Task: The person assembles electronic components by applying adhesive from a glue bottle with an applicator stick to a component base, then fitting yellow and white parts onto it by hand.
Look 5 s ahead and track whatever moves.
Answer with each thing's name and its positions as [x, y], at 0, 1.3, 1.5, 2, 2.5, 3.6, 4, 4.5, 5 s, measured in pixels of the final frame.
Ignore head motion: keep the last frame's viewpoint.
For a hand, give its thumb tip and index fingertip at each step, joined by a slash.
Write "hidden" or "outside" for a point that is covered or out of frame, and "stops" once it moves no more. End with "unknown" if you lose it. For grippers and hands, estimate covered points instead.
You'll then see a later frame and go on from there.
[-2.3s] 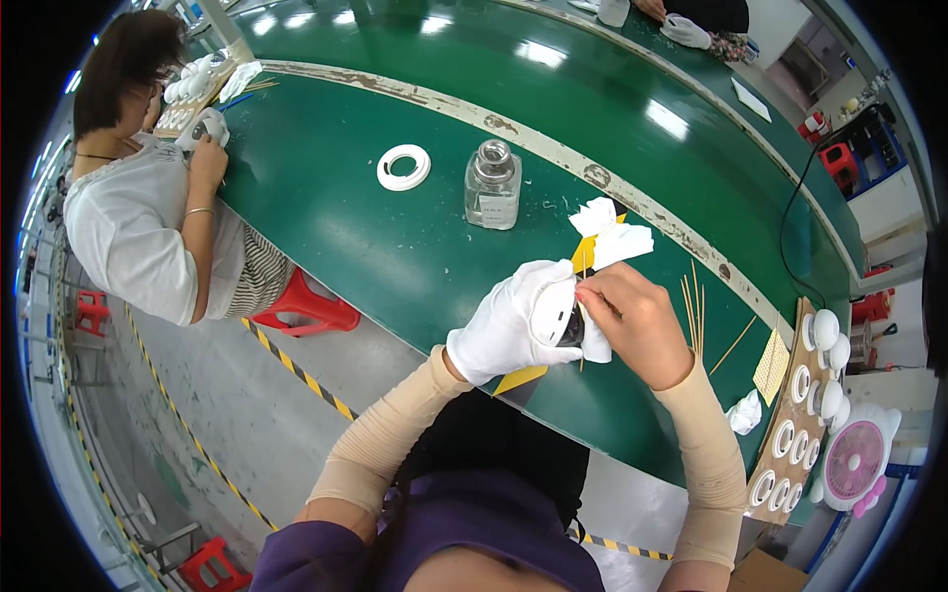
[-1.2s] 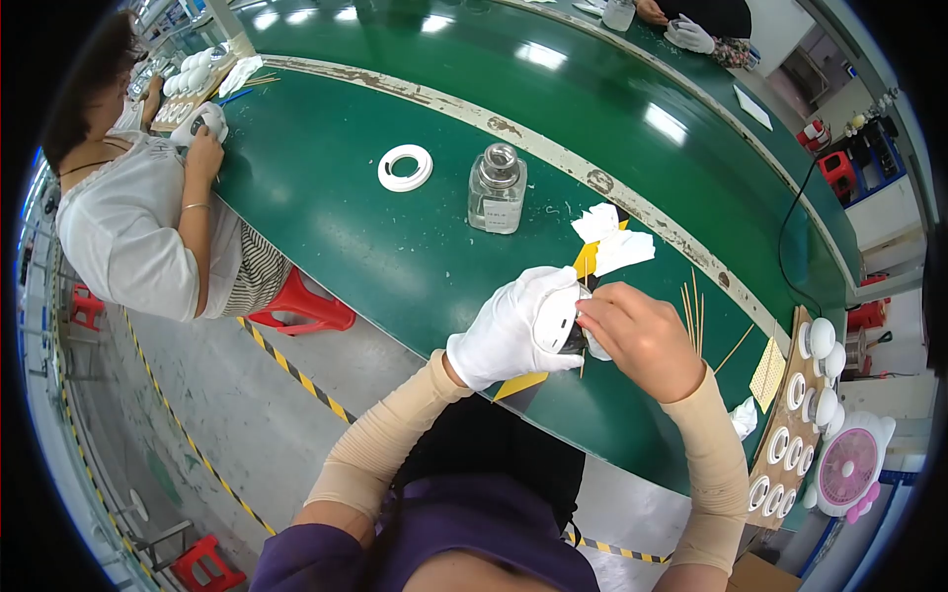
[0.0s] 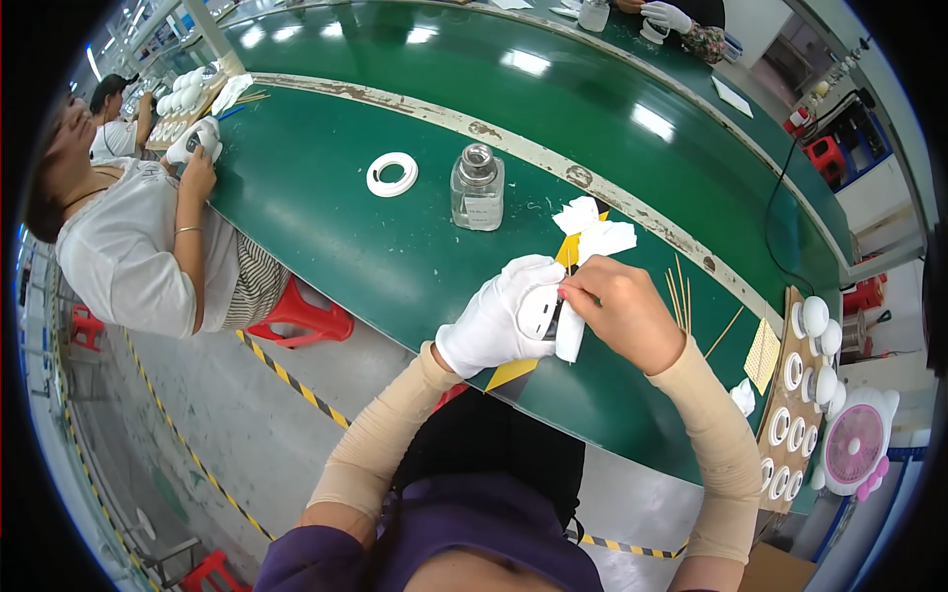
white and black dome camera: [542, 311] [545, 305] [553, 306] [570, 304] [564, 297] [564, 310] [546, 305] [544, 313] [540, 315]
white wiping cloth: [570, 330] [589, 281] [537, 185] [512, 189] [494, 181] [500, 182] [585, 275] [551, 303] [547, 301]
left hand: [556, 345]/[559, 272] [555, 345]/[552, 262] [562, 345]/[559, 263] [573, 339]/[575, 274] [569, 335]/[565, 254] [569, 345]/[572, 270] [562, 344]/[554, 256] [561, 348]/[551, 265] [559, 343]/[549, 268]
right hand: [568, 293]/[566, 284] [595, 268]/[592, 253] [539, 165]/[544, 155] [519, 176]/[511, 165] [495, 173]/[499, 164] [508, 168]/[509, 162] [586, 279]/[596, 266] [555, 299]/[572, 300] [551, 298]/[566, 301]

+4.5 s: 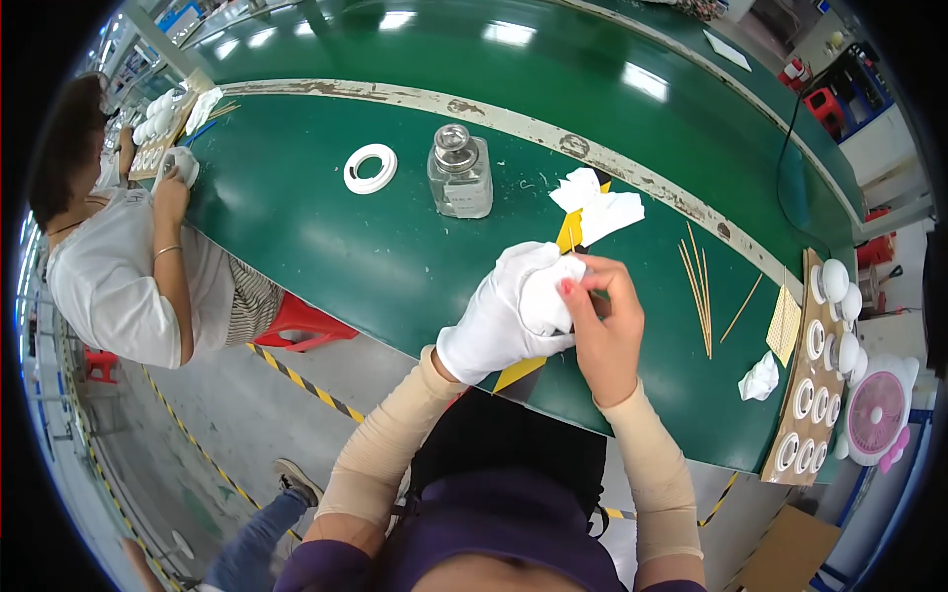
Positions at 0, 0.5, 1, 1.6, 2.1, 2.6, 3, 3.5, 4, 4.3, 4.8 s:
white and black dome camera: [548, 303] [544, 305] [541, 303] [536, 300] [533, 291] [535, 289] [541, 301] stops
white wiping cloth: [554, 293] [550, 291] [546, 289] [540, 299] [564, 300] [557, 314] [578, 300] [571, 317] [556, 307] [568, 321] [557, 309]
left hand: [570, 338]/[551, 250] [567, 333]/[549, 254] [565, 335]/[546, 252] [557, 326]/[535, 251] [558, 327]/[531, 245] [553, 325]/[524, 250] [562, 333]/[539, 253] [562, 334]/[543, 258] stops
right hand: [559, 287]/[578, 287] [555, 287]/[571, 288] [556, 291]/[571, 292] [544, 293]/[562, 291] [578, 285]/[585, 277] [552, 307]/[564, 301] [562, 299]/[584, 297] [568, 305]/[593, 305] [567, 310]/[587, 304] [567, 312]/[593, 310] [566, 301]/[587, 299]

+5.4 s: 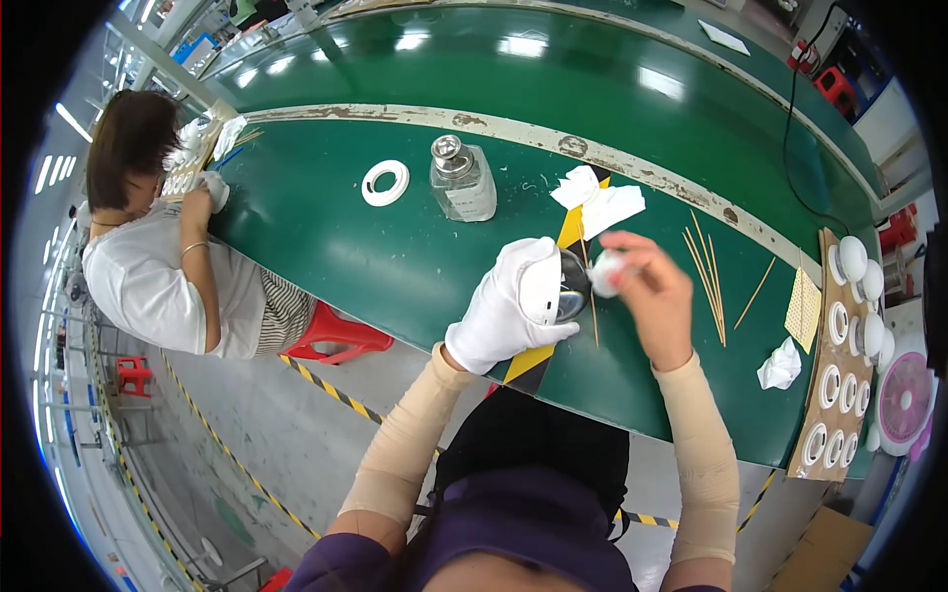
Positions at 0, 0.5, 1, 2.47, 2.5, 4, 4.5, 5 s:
white wiping cloth: [607, 272] [585, 225] [618, 241] [572, 246] [569, 246] [575, 295] [583, 309] [573, 314]
right hand: [607, 273]/[612, 262] [581, 213]/[589, 213] [628, 253]/[622, 236] [568, 266]/[564, 256] [571, 259]/[566, 248] [565, 305]/[569, 299] [557, 331]/[568, 281] [555, 319]/[552, 282]

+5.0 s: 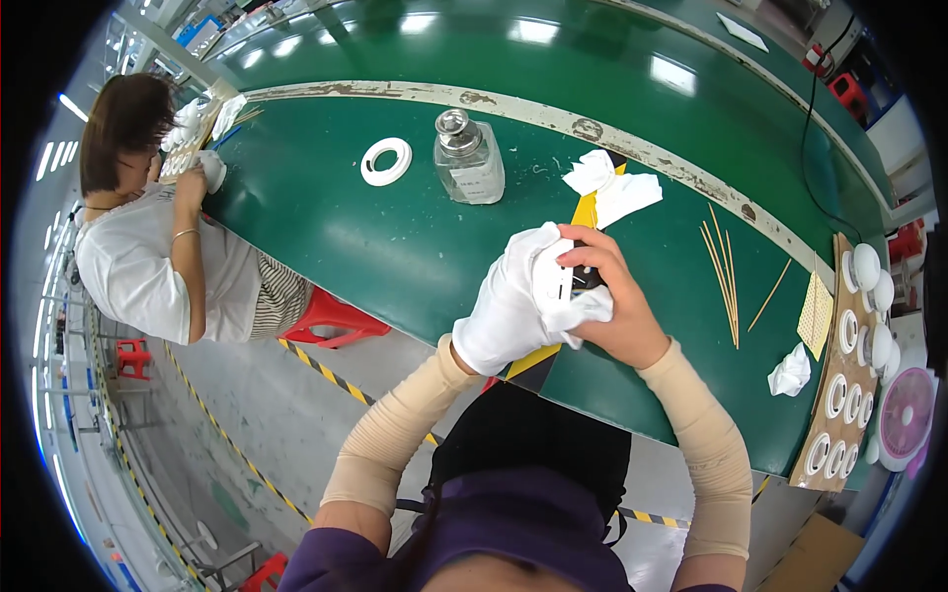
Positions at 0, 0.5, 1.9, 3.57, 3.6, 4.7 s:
white wiping cloth: [582, 308] [581, 288] [608, 303] [620, 319] [619, 319] [529, 118]
right hand: [562, 312]/[561, 272] [570, 302]/[555, 262] [586, 309]/[595, 264] [640, 340]/[636, 319] [643, 337]/[640, 319] [523, 119]/[530, 107]

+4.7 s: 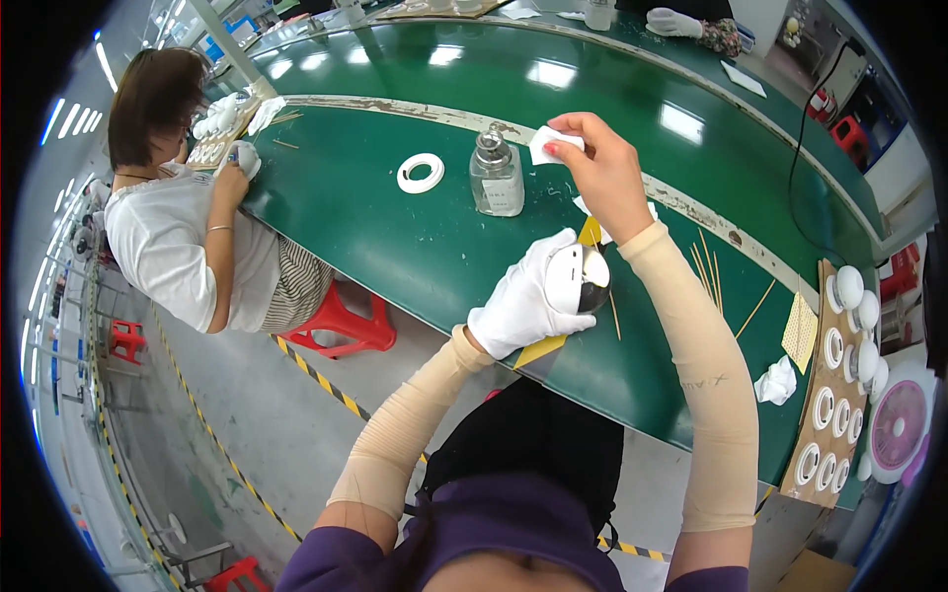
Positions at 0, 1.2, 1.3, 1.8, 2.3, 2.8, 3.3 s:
white wiping cloth: [552, 145] [602, 180] [620, 225] [585, 278] [600, 239] [602, 233] [592, 270]
left hand: [586, 325]/[564, 232] [588, 330]/[567, 241] [588, 330]/[570, 240] [592, 327]/[573, 246] [588, 329]/[570, 240] [575, 328]/[573, 238] [569, 336]/[560, 236]
right hand: [548, 145]/[554, 136] [597, 197]/[591, 176] [620, 246]/[619, 226] [582, 301]/[600, 290] [589, 244]/[593, 242] [587, 241]/[592, 237] [611, 266]/[602, 247]

